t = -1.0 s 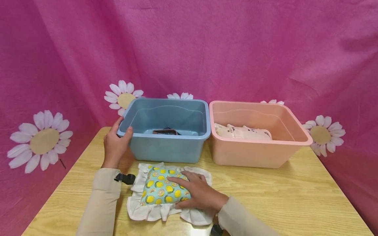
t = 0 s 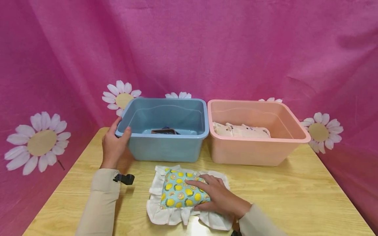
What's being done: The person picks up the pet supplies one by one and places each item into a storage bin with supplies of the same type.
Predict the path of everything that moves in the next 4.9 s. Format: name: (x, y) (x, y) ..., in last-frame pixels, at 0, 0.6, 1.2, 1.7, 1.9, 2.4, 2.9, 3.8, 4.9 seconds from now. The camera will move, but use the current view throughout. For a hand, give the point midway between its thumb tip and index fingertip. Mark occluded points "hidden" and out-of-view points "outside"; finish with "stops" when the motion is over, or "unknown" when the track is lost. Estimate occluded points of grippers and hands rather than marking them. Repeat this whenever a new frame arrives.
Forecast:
lemon-print pet pillow with white ruffle: (188, 193) (197, 193) (210, 186) (226, 174) (233, 171) (247, 162) (261, 144) (260, 122) (256, 110)
right hand: (193, 192) (202, 190) (217, 183) (234, 171) (240, 168) (255, 161) (269, 146) (268, 118) (261, 108)

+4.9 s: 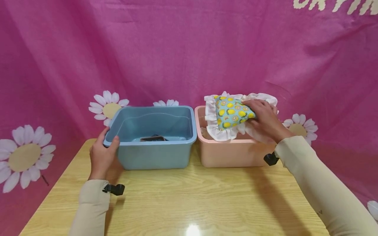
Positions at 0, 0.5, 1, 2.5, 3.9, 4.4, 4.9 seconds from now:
lemon-print pet pillow with white ruffle: (239, 113) (236, 117) (230, 122) stops
right hand: (244, 112) (242, 116) (236, 124) (235, 126) (245, 122) (250, 123) (249, 128)

